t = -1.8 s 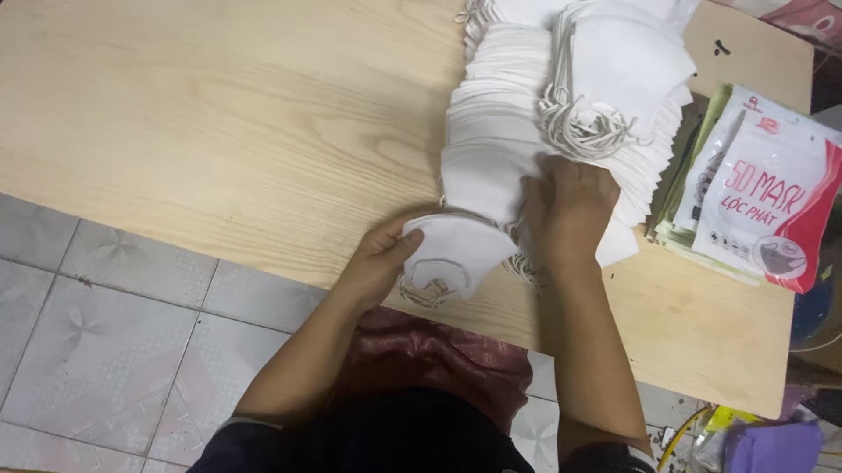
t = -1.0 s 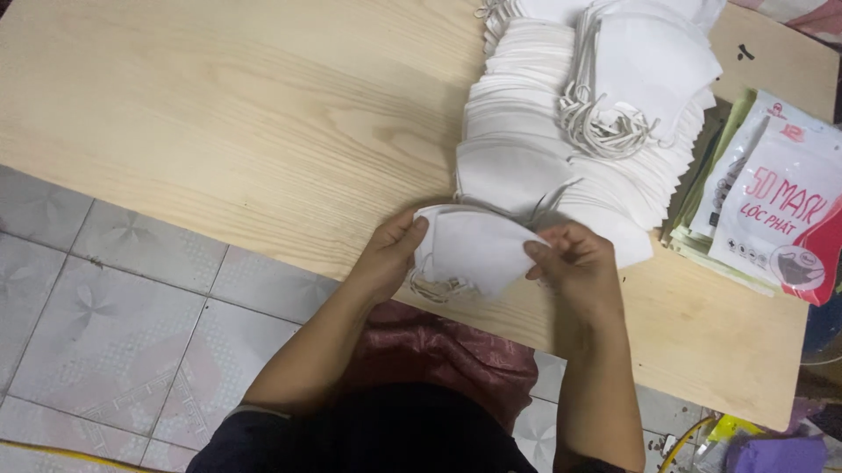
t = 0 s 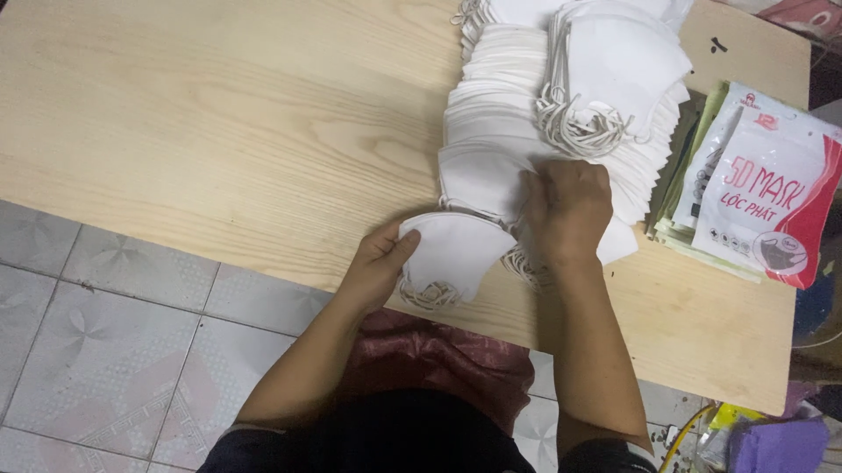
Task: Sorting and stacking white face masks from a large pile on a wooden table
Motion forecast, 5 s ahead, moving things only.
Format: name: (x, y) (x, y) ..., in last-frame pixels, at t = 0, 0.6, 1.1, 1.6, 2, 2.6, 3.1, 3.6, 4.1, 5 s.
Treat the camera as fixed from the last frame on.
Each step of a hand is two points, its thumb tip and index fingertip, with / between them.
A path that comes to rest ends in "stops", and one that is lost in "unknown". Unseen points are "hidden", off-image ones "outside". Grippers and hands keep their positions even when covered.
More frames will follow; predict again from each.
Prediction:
white face mask: (484, 179) (512, 216) (457, 256) hidden hidden hidden hidden hidden hidden hidden
white face mask: hidden hidden hidden (479, 178) (486, 180) (467, 251) (453, 254) hidden hidden hidden
right hand: (534, 174)/(543, 171) (563, 203)/(574, 199) (500, 239)/(505, 236) (523, 180)/(540, 165) (540, 176)/(538, 173) (508, 241)/(521, 236) (494, 244)/(503, 236) (520, 174)/(539, 162) (537, 169)/(539, 168) (538, 174)/(541, 168)

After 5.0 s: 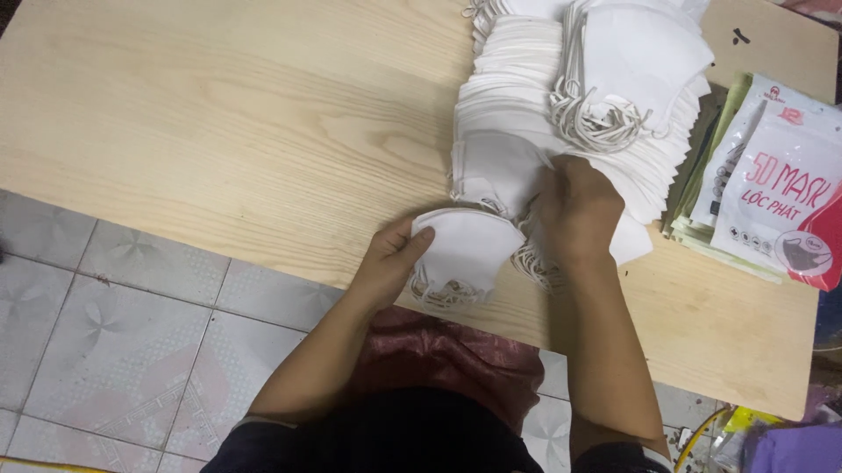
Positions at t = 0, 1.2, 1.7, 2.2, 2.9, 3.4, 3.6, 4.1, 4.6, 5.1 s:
stack of white face masks: (464, 251) (478, 251) (483, 251) (503, 215) (509, 205) (525, 208) (529, 209) (515, 202) (495, 205) (496, 198)
white face mask: (500, 173) (465, 255) hidden hidden hidden hidden hidden hidden hidden hidden
white face mask: hidden (491, 170) (534, 156) (505, 212) (504, 221) hidden hidden hidden hidden hidden
white face mask: hidden hidden hidden hidden hidden (562, 234) (571, 237) (602, 232) (509, 217) (507, 209)
left hand: (430, 232)/(441, 221) (433, 231)/(442, 207) (430, 239)/(447, 232) (449, 175)/(471, 183) (455, 174)/(475, 181) (467, 179)/(480, 176) (469, 179)/(482, 176) (465, 181)/(479, 176) (454, 168)/(480, 177) (463, 177)/(480, 169)
right hand: (551, 171)/(553, 165) (525, 186)/(552, 149) (598, 169)/(613, 169) (553, 199)/(564, 190) (549, 203)/(559, 197) (593, 212)/(607, 209) (590, 239)/(624, 215) (652, 233)/(672, 238) (548, 198)/(561, 192) (543, 183)/(555, 183)

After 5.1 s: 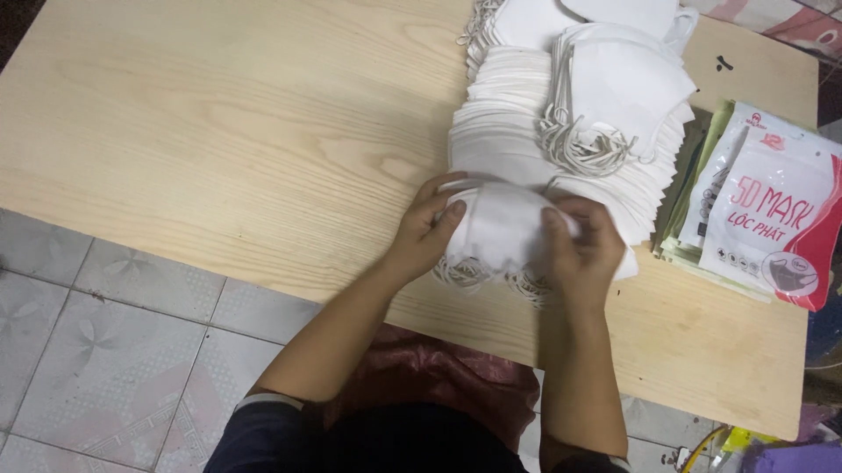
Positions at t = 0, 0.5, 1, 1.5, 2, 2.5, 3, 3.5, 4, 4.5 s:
stack of white face masks: (492, 226) (493, 239) (512, 231) (527, 226) (527, 226) (527, 226) (493, 218) (492, 239) (577, 250) (575, 256)
small stack of white face masks: hidden hidden hidden (454, 221) (491, 277) (498, 285) (454, 284) (396, 262) (492, 267) (490, 270)
white face mask: (503, 230) (492, 243) hidden hidden hidden hidden hidden hidden hidden hidden
white face mask: hidden hidden (558, 253) (570, 252) (597, 255) (516, 294) hidden hidden hidden hidden
left hand: (459, 198)/(476, 190) (449, 208)/(474, 203) (447, 204)/(465, 190) (403, 208)/(418, 191) (460, 246)/(476, 242) (457, 246)/(481, 238) (409, 259)/(416, 244) (347, 237)/(359, 226) (458, 236)/(466, 222) (455, 240)/(467, 224)
right hand: (538, 205)/(549, 204) (526, 223)/(537, 215) (586, 239)/(607, 231) (609, 247)/(621, 253) (652, 260)/(659, 265) (545, 276)/(561, 270) (508, 232)/(532, 216) (501, 238)/(510, 225) (586, 248)/(614, 231) (594, 248)/(607, 251)

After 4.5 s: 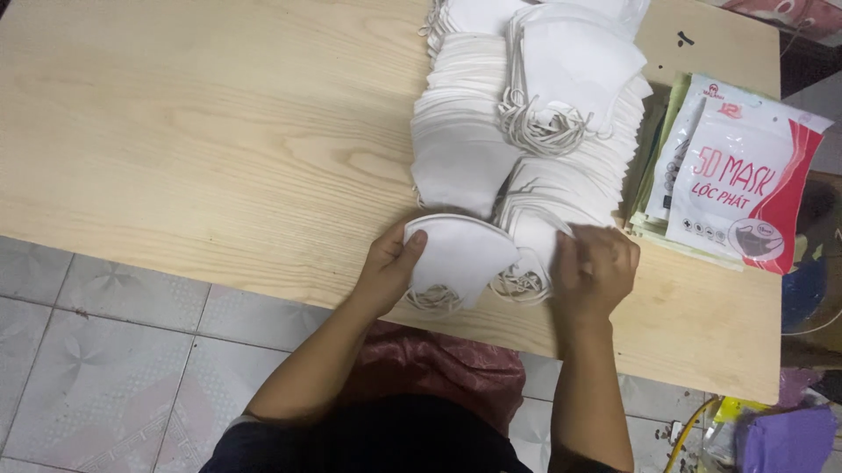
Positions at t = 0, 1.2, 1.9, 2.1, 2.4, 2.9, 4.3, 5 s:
white face mask: (539, 244) (456, 266) hidden hidden hidden hidden hidden hidden
white face mask: hidden hidden (553, 253) (581, 271) (471, 273) hidden hidden hidden
white face mask: hidden hidden hidden hidden hidden (536, 242) (468, 267) hidden
left hand: (422, 230)/(434, 215) (430, 237)/(444, 219) (425, 236)/(436, 219) (422, 234)/(434, 215) (418, 233)/(436, 220) (426, 236)/(434, 215) (417, 228)/(433, 213) (429, 241)/(416, 196)
right hand: (560, 230)/(572, 232) (471, 246)/(480, 231) (584, 242)/(597, 245) (623, 269)/(640, 273) (495, 258)/(504, 249) (548, 236)/(567, 231) (499, 246)/(507, 241) (562, 244)/(587, 223)

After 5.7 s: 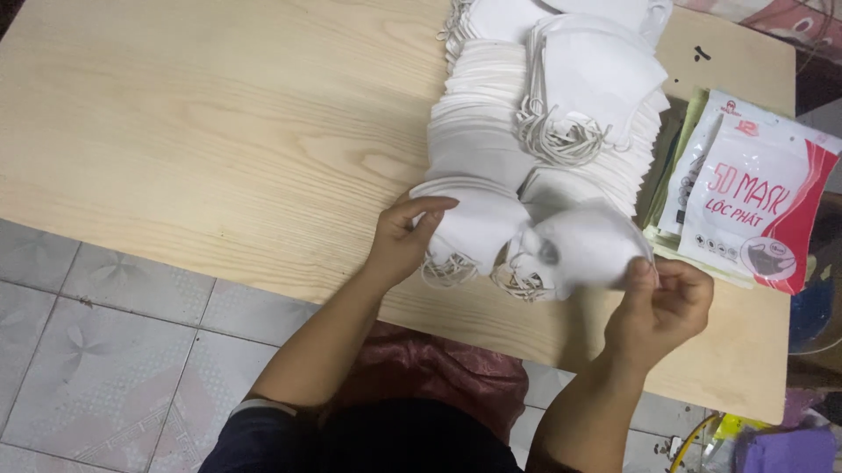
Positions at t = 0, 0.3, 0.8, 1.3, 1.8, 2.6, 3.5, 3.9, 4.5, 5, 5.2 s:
small stack of white face masks: (471, 227) (463, 232) (471, 226) (477, 226) (467, 225) (450, 222) (432, 220) (450, 225) (481, 223) stops
white face mask: (589, 247) (479, 241) hidden hidden hidden hidden hidden hidden hidden hidden hidden
white face mask: hidden hidden (550, 248) (565, 251) (577, 279) (515, 256) (496, 237) (467, 233) hidden hidden hidden
white face mask: hidden hidden hidden hidden hidden hidden hidden hidden (543, 254) (589, 254) (558, 257)
left hand: (440, 210)/(452, 203) (439, 202)/(453, 197) (446, 198)/(457, 197) (443, 197)/(453, 196) (440, 198)/(451, 194) (432, 196)/(449, 199) (432, 191)/(450, 197) (442, 200)/(451, 194) (451, 192)/(459, 188) (454, 203)/(461, 186) (460, 205)/(466, 190)
right hand: (646, 262)/(660, 271) (512, 223)/(526, 220) (572, 240)/(594, 229) (581, 253)/(605, 257) (603, 261)/(626, 255) (538, 234)/(555, 225) (506, 218)/(520, 210) (477, 218)/(491, 206) (567, 251)/(583, 246) (648, 247)/(655, 249) (619, 245)/(627, 250)

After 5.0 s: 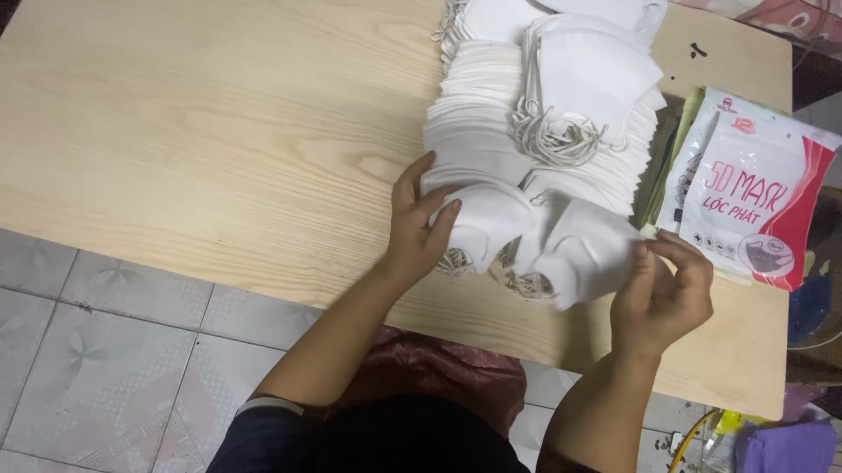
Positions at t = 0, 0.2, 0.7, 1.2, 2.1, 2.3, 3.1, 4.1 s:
few white face masks: hidden hidden hidden hidden hidden hidden (477, 239) (455, 283)
white face mask: (589, 252) (559, 255) (483, 232) hidden hidden hidden hidden hidden
white face mask: hidden hidden hidden (544, 261) (482, 238) (476, 237) hidden hidden
white face mask: hidden hidden hidden hidden hidden hidden (566, 249) (492, 330)
left hand: (454, 203)/(460, 186) (460, 205)/(465, 190) (437, 196)/(471, 191) (447, 200)/(463, 190) (444, 201)/(457, 194) (451, 194)/(468, 189) (424, 226)/(445, 214) (438, 264)/(463, 281)
right hand: (649, 244)/(655, 246) (619, 242)/(627, 247) (524, 207)/(528, 208) (560, 253)/(591, 236) (497, 215)/(504, 207) (493, 210)/(498, 205) (601, 239)/(614, 237) (517, 297)/(522, 283)

